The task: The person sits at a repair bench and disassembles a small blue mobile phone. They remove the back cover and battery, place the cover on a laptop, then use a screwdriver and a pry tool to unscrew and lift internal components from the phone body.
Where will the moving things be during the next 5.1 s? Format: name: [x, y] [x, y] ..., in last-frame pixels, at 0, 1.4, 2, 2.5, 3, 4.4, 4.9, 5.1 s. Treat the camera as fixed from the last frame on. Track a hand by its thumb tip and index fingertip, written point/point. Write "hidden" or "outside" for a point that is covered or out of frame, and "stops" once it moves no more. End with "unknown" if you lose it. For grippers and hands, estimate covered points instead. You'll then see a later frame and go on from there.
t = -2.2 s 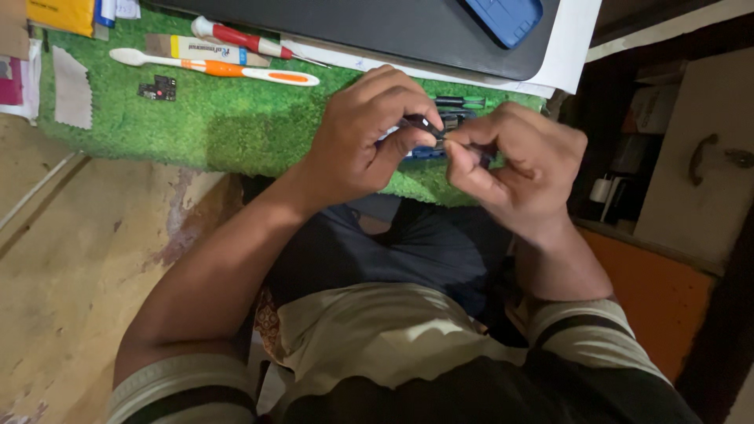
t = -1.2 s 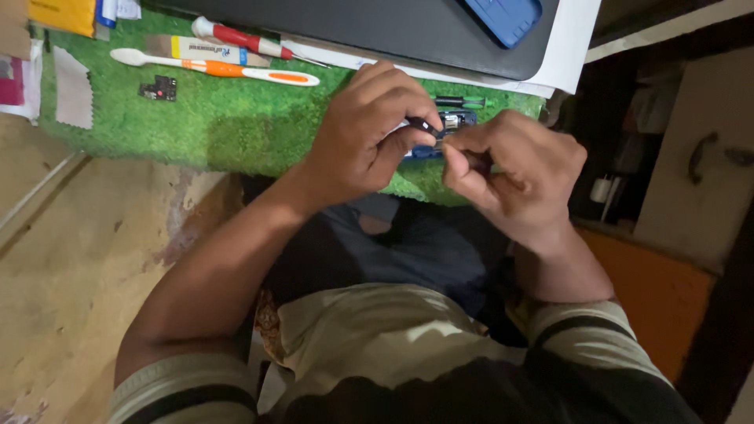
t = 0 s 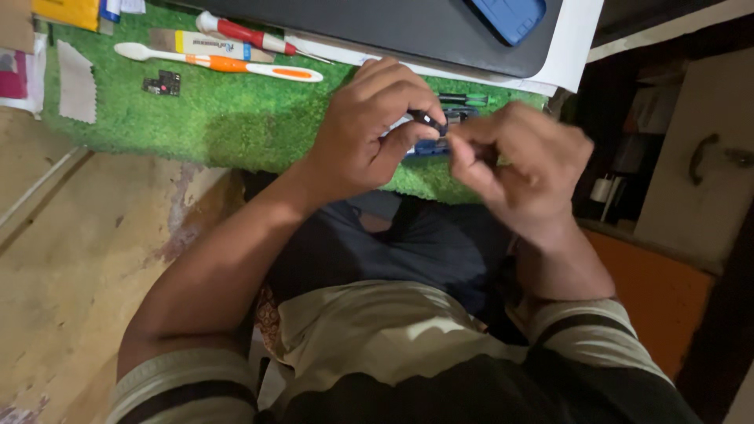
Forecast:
small black phone battery: [425, 119] [407, 100] [412, 100] [412, 102] [411, 104] stops
green and black screwdriver: [455, 99] [512, 84] [524, 120] [515, 129] [501, 151] [506, 155] stops
thin metal pry tool: [478, 152] [438, 82] stops
left hand: [440, 134]/[432, 119] [422, 107]/[415, 88] [428, 108]/[427, 98] [429, 109]/[425, 99] [429, 112]/[425, 99] [428, 115]/[427, 106] stops
right hand: [449, 137]/[462, 135] [507, 100]/[526, 88] [533, 135]/[551, 107] [497, 139]/[541, 118] [483, 160]/[516, 142] [482, 171]/[509, 151] stops

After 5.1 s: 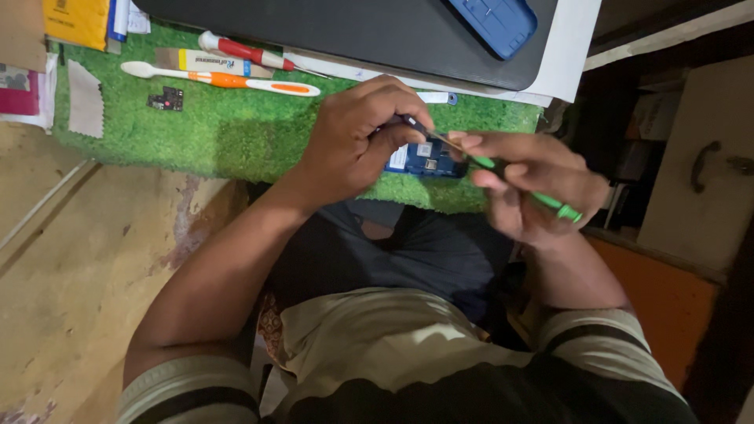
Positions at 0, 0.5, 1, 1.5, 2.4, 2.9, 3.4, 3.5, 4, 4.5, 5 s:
green and black screwdriver: [502, 172] [494, 185] [533, 161] [517, 166] [494, 184] [497, 181] [501, 174] [490, 184] [490, 186] [512, 169] [496, 178]
right hand: [485, 184]/[509, 165] [473, 187]/[504, 168] [516, 165]/[564, 148] [499, 168]/[531, 150] [475, 185]/[511, 172] [488, 183]/[520, 167] [480, 188]/[519, 173] [475, 200]/[500, 179] [480, 187]/[502, 173] [498, 174]/[541, 158] [487, 186]/[515, 167]

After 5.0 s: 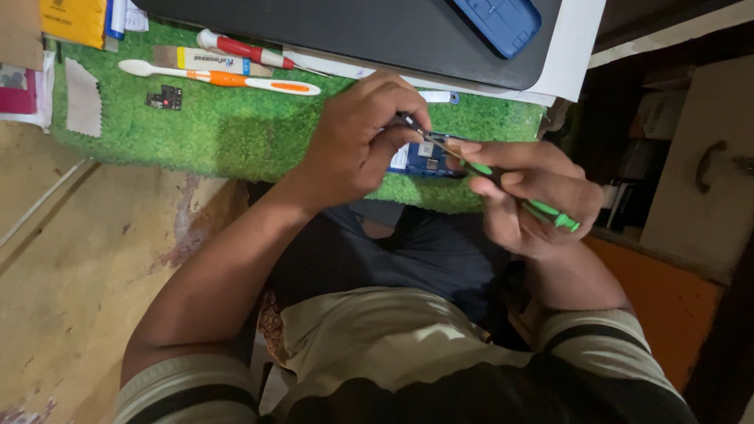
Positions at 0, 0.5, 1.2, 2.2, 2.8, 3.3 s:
right hand: [490, 187]/[519, 168] [478, 179]/[527, 166] [469, 180]/[532, 171] [463, 194]/[495, 181] [467, 191]/[518, 179] [487, 177]/[533, 160]

